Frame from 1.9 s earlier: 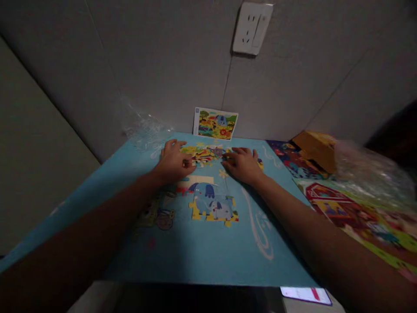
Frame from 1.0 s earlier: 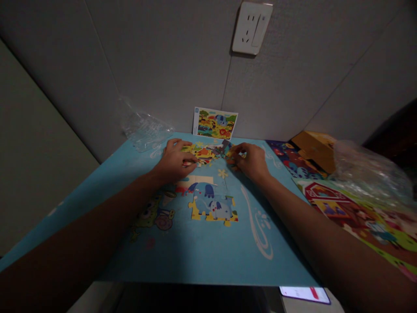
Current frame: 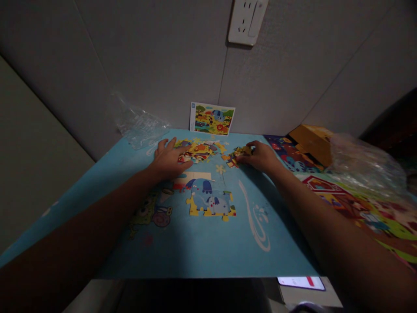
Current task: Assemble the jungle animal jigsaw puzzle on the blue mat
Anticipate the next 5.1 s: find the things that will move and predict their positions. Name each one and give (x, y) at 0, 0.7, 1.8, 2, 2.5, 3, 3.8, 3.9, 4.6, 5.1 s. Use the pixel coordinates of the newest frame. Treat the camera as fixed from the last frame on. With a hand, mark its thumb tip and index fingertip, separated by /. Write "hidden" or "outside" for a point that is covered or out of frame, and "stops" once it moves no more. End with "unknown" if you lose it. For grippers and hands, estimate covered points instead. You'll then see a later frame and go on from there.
multicolored animal puzzle piece: hidden (217, 152) (233, 142) (244, 140) hidden hidden hidden hidden hidden hidden
giraffe pattern puzzle piece: hidden (211, 167) (205, 163) (205, 157) (200, 151) (236, 143) hidden hidden hidden hidden
red and yellow lion puzzle piece: hidden hidden hidden hidden hidden (203, 163) (226, 150) (237, 147) hidden hidden
left hand: (191, 162)/(190, 146) (210, 167)/(208, 148) (203, 160)/(199, 157) (201, 156)/(196, 153) (197, 150)/(190, 149) (199, 157)/(200, 155) (199, 155)/(196, 149) (196, 156)/(193, 142) (196, 163)/(200, 150) (194, 162)/(204, 144)
right hand: (236, 158)/(246, 146) (215, 158)/(218, 138) (239, 138)/(242, 141) (250, 136)/(251, 139) (241, 147)/(247, 142) (237, 142)/(236, 148) (231, 145)/(232, 153) (241, 144)/(241, 149) (213, 161)/(211, 147) (210, 165)/(209, 146)

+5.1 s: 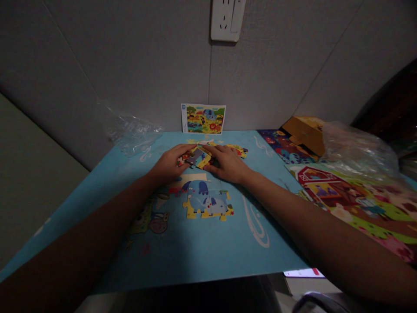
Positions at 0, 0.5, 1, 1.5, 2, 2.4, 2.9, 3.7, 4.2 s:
blue and yellow puzzle piece: (199, 157) (191, 164) (192, 167) (193, 169) (220, 140) hidden hidden hidden hidden
left hand: (188, 164)/(197, 146) (180, 164)/(184, 146) (181, 165)/(185, 148) (182, 164)/(186, 148) (183, 164)/(186, 148) (185, 166)/(187, 149) (190, 160)/(192, 149) (194, 166)/(192, 149) (187, 160)/(184, 143)
right hand: (205, 166)/(202, 147) (208, 167)/(199, 151) (199, 173)/(196, 169) (206, 170)/(193, 166) (227, 138)/(224, 141) (213, 162)/(207, 148) (204, 162)/(203, 154) (204, 155)/(205, 150) (213, 159)/(211, 147)

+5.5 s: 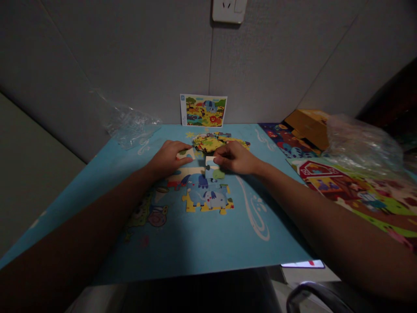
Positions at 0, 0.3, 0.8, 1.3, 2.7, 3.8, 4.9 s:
sky and treetop puzzle piece: (214, 169) (215, 170) (218, 174) stops
green and cream puzzle piece: (187, 156) (187, 155) (186, 152) (186, 152) hidden hidden (194, 144)
left hand: (191, 159)/(191, 150) (195, 158)/(196, 154) (205, 187)/(206, 180) (205, 187)/(207, 178) (205, 183)/(208, 184) (200, 171)/(201, 174) (189, 151)/(184, 142)
right hand: (214, 162)/(223, 166) (215, 164)/(225, 167) (216, 168)/(226, 169) (215, 170)/(214, 165) (213, 174)/(214, 177) (221, 177)/(226, 178) (205, 159)/(208, 159)

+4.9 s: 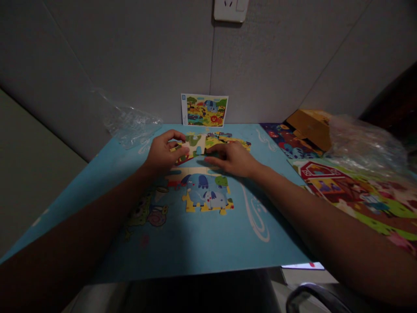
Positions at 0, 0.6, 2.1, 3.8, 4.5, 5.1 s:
green and cream puzzle piece: (194, 144) (205, 154) hidden hidden hidden hidden
left hand: (189, 151)/(185, 142) (195, 157)/(197, 149) (197, 156)/(198, 140) (192, 158)/(193, 138) (192, 154)/(194, 148) (199, 166)/(200, 153)
right hand: (205, 159)/(208, 159) (216, 142)/(217, 147) (206, 154)/(200, 146) (211, 154)/(206, 144) (209, 155)/(203, 143) (205, 162)/(204, 141)

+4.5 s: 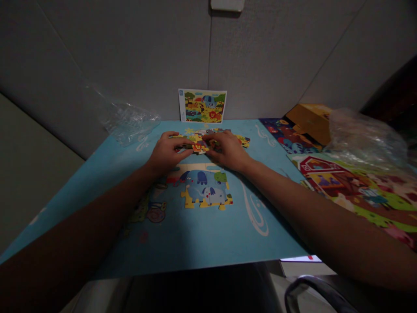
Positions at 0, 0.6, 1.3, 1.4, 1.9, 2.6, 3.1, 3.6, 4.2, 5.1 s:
green and cream puzzle piece: hidden hidden (199, 145) (198, 146) (184, 143) hidden hidden hidden hidden hidden
orange and yellow puzzle piece: hidden hidden hidden hidden (205, 137) (185, 139) hidden hidden hidden hidden
tiger striped puzzle piece: hidden hidden hidden hidden hidden (205, 146) (189, 136) (184, 138) stops
left hand: (190, 151)/(193, 144) (198, 162)/(199, 150) (195, 159)/(198, 139) (195, 157)/(198, 140) (185, 149)/(181, 139) (179, 143)/(180, 143) (187, 150)/(190, 135) (183, 148)/(182, 138) (191, 155)/(197, 144) (182, 148)/(179, 138)
right hand: (208, 152)/(202, 139) (204, 158)/(202, 137) (204, 155)/(203, 133) (203, 155)/(202, 133) (206, 146)/(211, 129) (207, 151)/(207, 144) (202, 155)/(203, 132) (205, 153)/(209, 152) (206, 154)/(207, 143) (228, 141)/(226, 129)

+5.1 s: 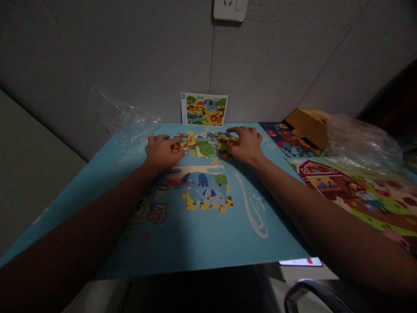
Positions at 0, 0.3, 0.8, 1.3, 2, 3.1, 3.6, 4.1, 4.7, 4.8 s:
gray and yellow animal puzzle piece: hidden hidden (218, 139) (216, 135) (186, 137) hidden hidden hidden hidden hidden
yellow puzzle piece with grass tuft: hidden hidden hidden hidden (223, 148) (214, 144) (208, 146) (200, 146) (200, 151) (200, 152)
left hand: (183, 150)/(181, 140) (183, 150)/(182, 140) (184, 151)/(183, 139) (195, 162)/(201, 129) (183, 152)/(184, 134) (192, 155)/(199, 133) (195, 154)/(202, 140) (199, 158)/(198, 130) (198, 167)/(201, 140) (198, 166)/(201, 140)
right hand: (229, 144)/(226, 133) (222, 146)/(226, 143) (228, 140)/(228, 137) (223, 131)/(226, 133) (228, 151)/(229, 149) (212, 153)/(211, 136) (211, 147)/(204, 134) (205, 145)/(205, 134) (211, 143)/(211, 134) (215, 138)/(214, 132)

